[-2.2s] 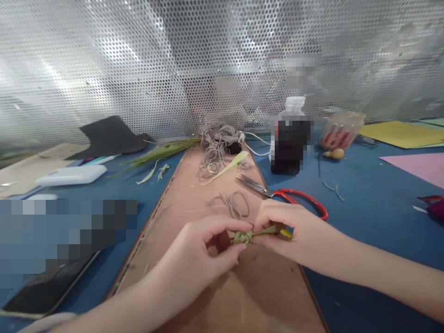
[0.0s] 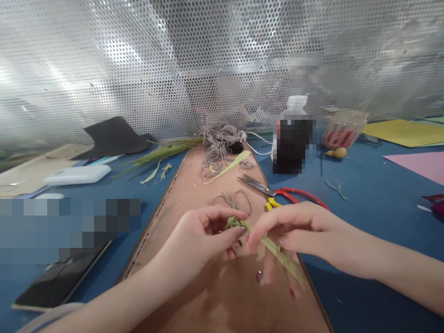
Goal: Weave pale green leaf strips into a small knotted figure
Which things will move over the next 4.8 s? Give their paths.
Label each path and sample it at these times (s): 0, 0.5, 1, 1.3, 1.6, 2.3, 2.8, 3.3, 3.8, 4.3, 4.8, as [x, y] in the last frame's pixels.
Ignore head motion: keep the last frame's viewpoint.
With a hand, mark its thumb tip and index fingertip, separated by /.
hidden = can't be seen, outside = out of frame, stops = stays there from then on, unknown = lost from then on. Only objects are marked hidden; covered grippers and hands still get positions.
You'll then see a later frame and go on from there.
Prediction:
pale green knotted leaf strip figure: [239, 226] [241, 230] [243, 232] [242, 230] [243, 230] [241, 232] [244, 231] [244, 230] [243, 232] [240, 235] [244, 233]
left hand: [245, 227]/[247, 218] [250, 241]/[256, 233] [250, 241]/[255, 227] [251, 238]/[255, 227] [246, 243]/[257, 231] [246, 242]/[255, 224] [247, 241]/[256, 225] [249, 240]/[249, 220] [249, 238]/[233, 231] [248, 245]/[240, 233] [250, 243]/[240, 231]
right hand: [270, 239]/[252, 252] [258, 235]/[253, 249] [265, 222]/[257, 223] [264, 225]/[253, 225] [264, 225]/[245, 228] [261, 233]/[251, 236] [263, 229]/[258, 236] [269, 238]/[261, 244] [263, 234]/[259, 249] [253, 236]/[251, 246] [267, 216]/[246, 215]

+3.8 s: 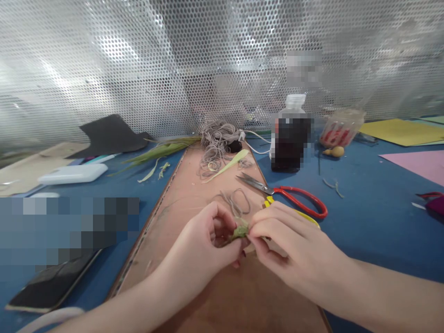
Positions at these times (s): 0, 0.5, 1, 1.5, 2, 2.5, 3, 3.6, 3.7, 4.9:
pale green knotted leaf strip figure: [241, 230] [238, 234] [242, 232] [251, 238] [250, 226] [250, 227] [244, 218] [238, 208] [238, 207] [254, 223]
left hand: [247, 237]/[231, 230] [247, 243]/[238, 231] [248, 241]/[238, 230] [253, 242]/[246, 234] [241, 223]/[249, 223] [244, 222]/[245, 220] [224, 207]/[223, 206] [212, 200]/[208, 196] [211, 198]/[204, 194] [251, 230]/[233, 235]
right hand: [261, 232]/[257, 247] [252, 235]/[249, 244] [265, 214]/[245, 213] [264, 228]/[247, 234] [268, 212]/[253, 215] [263, 220]/[251, 224] [264, 213]/[262, 220] [268, 197]/[270, 204] [269, 194]/[273, 203] [272, 197]/[272, 206]

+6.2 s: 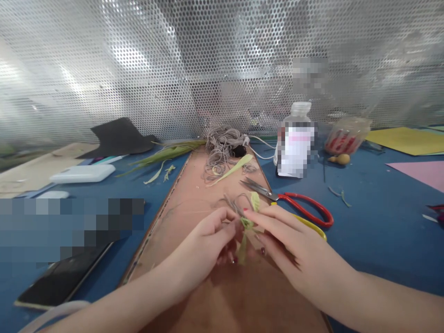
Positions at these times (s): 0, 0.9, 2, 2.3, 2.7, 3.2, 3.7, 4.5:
pale green knotted leaf strip figure: [248, 226] [247, 224] [252, 228] [250, 232] [248, 229] [249, 235] [253, 231] [250, 235]
left hand: [245, 218]/[244, 231] [232, 224]/[240, 230] [246, 228]/[247, 239] [245, 226]/[246, 242] [242, 229]/[243, 244] [243, 240]/[245, 246] [242, 229]/[248, 222] [243, 235]/[248, 232]
right hand: [262, 234]/[240, 213] [262, 242]/[243, 202] [270, 240]/[244, 201] [267, 234]/[243, 211] [264, 233]/[255, 234] [263, 238]/[256, 244] [266, 235]/[258, 236] [261, 241]/[262, 250]

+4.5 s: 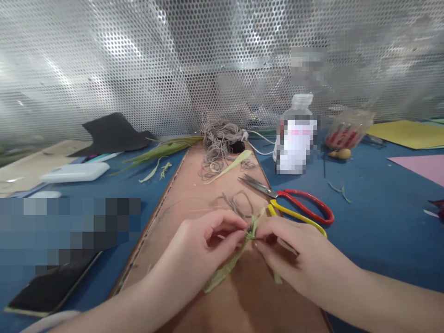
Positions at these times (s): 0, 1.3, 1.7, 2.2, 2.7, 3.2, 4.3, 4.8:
pale green knotted leaf strip figure: [250, 236] [252, 246] [252, 250] [253, 245] [253, 246] [250, 245] [251, 254] [248, 250]
left hand: [242, 236]/[248, 233] [240, 251]/[243, 259] [240, 255]/[244, 267] [237, 250]/[250, 244] [239, 250]/[247, 254] [235, 252]/[240, 258] [236, 256]/[241, 261] [232, 253]/[243, 258]
right hand: [261, 242]/[262, 251] [262, 247]/[258, 265] [263, 255]/[262, 272] [262, 250]/[258, 264] [268, 257]/[267, 264] [266, 257]/[277, 263] [258, 241]/[264, 257] [256, 238]/[268, 258]

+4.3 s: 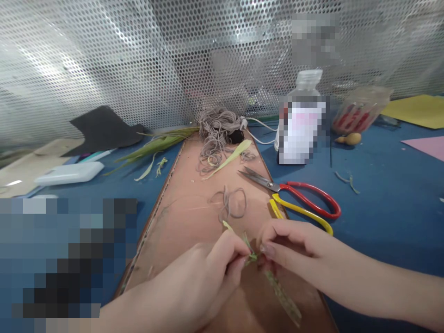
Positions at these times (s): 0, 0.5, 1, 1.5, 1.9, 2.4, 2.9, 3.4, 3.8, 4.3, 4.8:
pale green knotted leaf strip figure: [253, 256] [248, 252] [244, 251] [241, 249] [246, 249] [254, 253] [248, 257] [248, 254] [248, 254] [249, 259] [252, 261]

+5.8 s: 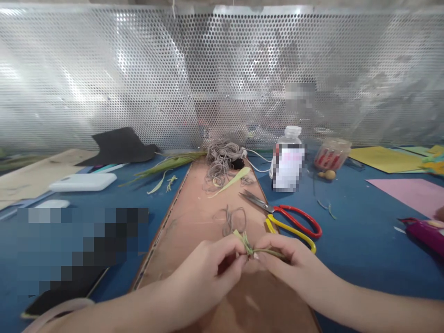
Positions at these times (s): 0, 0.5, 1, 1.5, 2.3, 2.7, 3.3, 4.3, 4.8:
pale green knotted leaf strip figure: [250, 252] [250, 249] [248, 249] [248, 259] [250, 256] [251, 256] [254, 262] [252, 261] [253, 265]
left hand: [242, 258]/[244, 269] [236, 250]/[244, 255] [228, 250]/[241, 253] [229, 254]/[245, 253] [236, 257]/[243, 267] [237, 257]/[241, 267] [239, 265]/[246, 270] [235, 253]/[242, 255] [244, 260]/[246, 271]
right hand: [253, 254]/[256, 265] [262, 254]/[269, 274] [267, 251]/[270, 268] [262, 254]/[254, 260] [267, 252]/[268, 266] [267, 255]/[260, 259] [268, 263]/[259, 265] [263, 268]/[260, 268] [258, 270]/[265, 276]

